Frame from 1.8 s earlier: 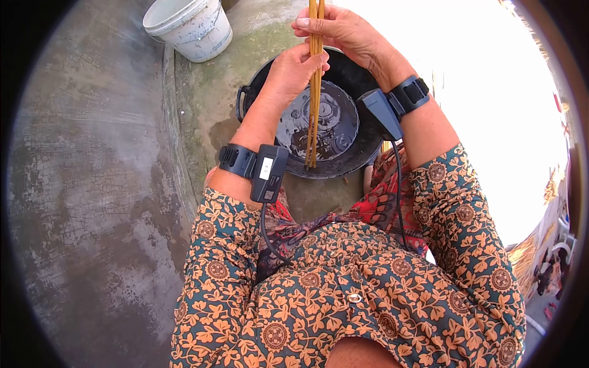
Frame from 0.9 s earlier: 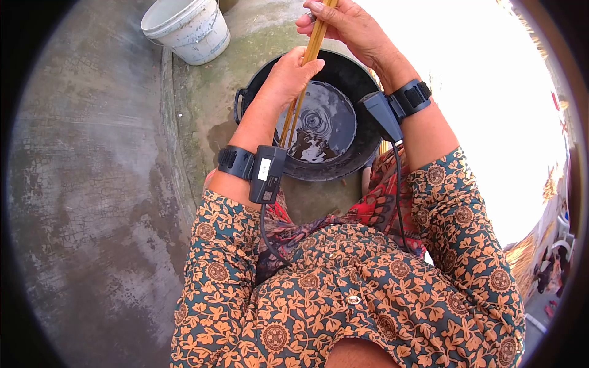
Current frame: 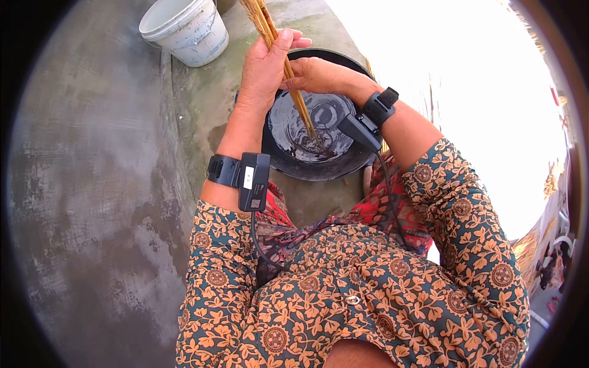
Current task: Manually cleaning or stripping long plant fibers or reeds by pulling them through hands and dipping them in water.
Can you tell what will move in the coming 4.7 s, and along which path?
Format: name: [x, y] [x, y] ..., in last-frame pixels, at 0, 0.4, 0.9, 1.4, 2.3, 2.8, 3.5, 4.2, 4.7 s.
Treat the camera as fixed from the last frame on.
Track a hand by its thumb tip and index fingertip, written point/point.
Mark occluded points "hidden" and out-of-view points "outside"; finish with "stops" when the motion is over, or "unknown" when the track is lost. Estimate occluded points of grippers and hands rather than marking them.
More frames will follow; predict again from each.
bundle of long yellow reeds: [274, 42] [230, 48] [258, 40] [260, 45] [269, 39] [264, 20] [261, 37] [217, 43] [253, 41]
left hand: [288, 31]/[299, 36] [218, 26]/[237, 22] [272, 25]/[282, 25] [277, 37]/[285, 35] [283, 28]/[292, 33] [280, 20]/[290, 20] [273, 23]/[285, 21] [207, 26]/[227, 20] [268, 29]/[275, 24]
right hand: [282, 86]/[284, 83] [287, 103]/[290, 98] [315, 108]/[308, 99] [333, 104]/[331, 103] [331, 102]/[334, 108] outside [291, 57]/[284, 43] [281, 74]/[286, 80] [275, 68]/[286, 72]

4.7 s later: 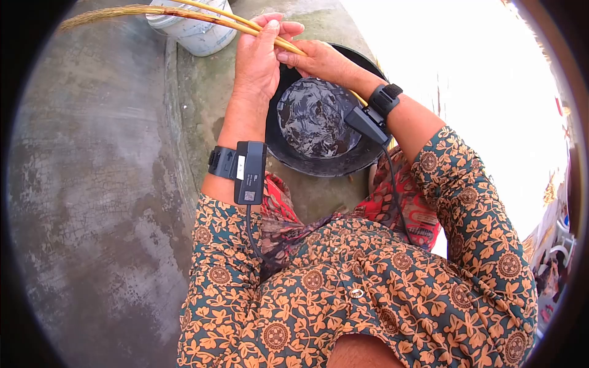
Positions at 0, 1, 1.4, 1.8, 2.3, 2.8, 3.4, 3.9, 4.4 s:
bundle of long yellow reeds: [256, 32] [263, 32] [258, 30] [265, 25] [249, 22] [246, 20] [242, 14] [234, 15] [236, 22]
left hand: [272, 20]/[279, 15] [280, 19]/[294, 18] [274, 17]/[292, 18] [292, 31]/[293, 29] [290, 35]/[288, 36] [285, 34]/[287, 32] [282, 26]/[283, 26] [270, 24]/[271, 28] [267, 18]/[273, 25]
right hand: [278, 59]/[289, 63] [293, 89]/[294, 90] [299, 100]/[302, 100] [301, 95]/[306, 96] [305, 95]/[308, 89] [300, 88]/[298, 85] [303, 91]/[300, 83] [304, 88]/[300, 81] [296, 94]/[292, 85]

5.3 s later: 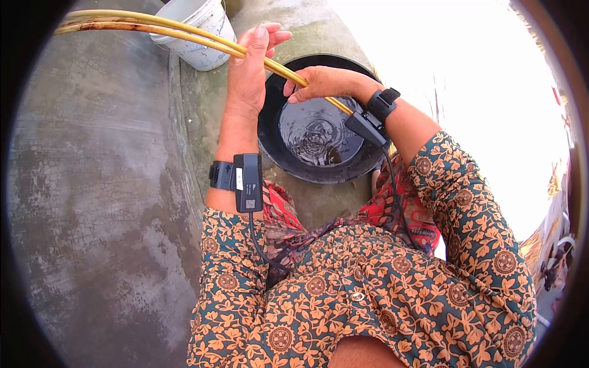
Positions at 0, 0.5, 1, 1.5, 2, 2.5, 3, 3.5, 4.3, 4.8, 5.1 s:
bundle of long yellow reeds: [236, 50] [239, 36] [255, 26] [245, 43] [241, 47] [240, 47] [223, 49] [227, 38] [233, 30] [232, 40] [224, 42]
left hand: [259, 29]/[274, 28] [269, 31]/[265, 19] [266, 26]/[261, 16] [286, 37]/[290, 33] [281, 33]/[291, 36] [277, 31]/[284, 36] [247, 31]/[255, 32] [254, 31]/[252, 33] [269, 34]/[268, 31] [268, 38]/[268, 36] [261, 38]/[260, 35]
right hand: [291, 96]/[291, 93] [292, 85]/[284, 85] [297, 92]/[298, 92] [297, 87]/[299, 84] [303, 77]/[308, 74] [293, 75]/[304, 72] [285, 64]/[282, 64] [278, 60]/[283, 60] [290, 48]/[292, 58] [286, 66]/[293, 63] [285, 58]/[292, 57]

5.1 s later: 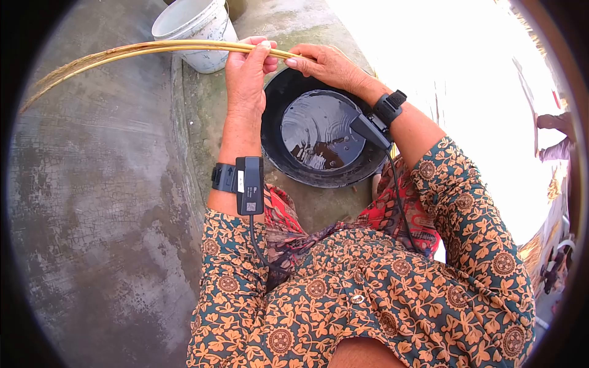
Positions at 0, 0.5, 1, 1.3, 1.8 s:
bundle of long yellow reeds: [228, 46] [226, 44] [229, 38] [229, 40] [239, 36]
right hand: [288, 63]/[295, 62] [288, 58]/[291, 47] [288, 61]/[289, 49] [292, 65]/[292, 66] [297, 58]/[296, 65]

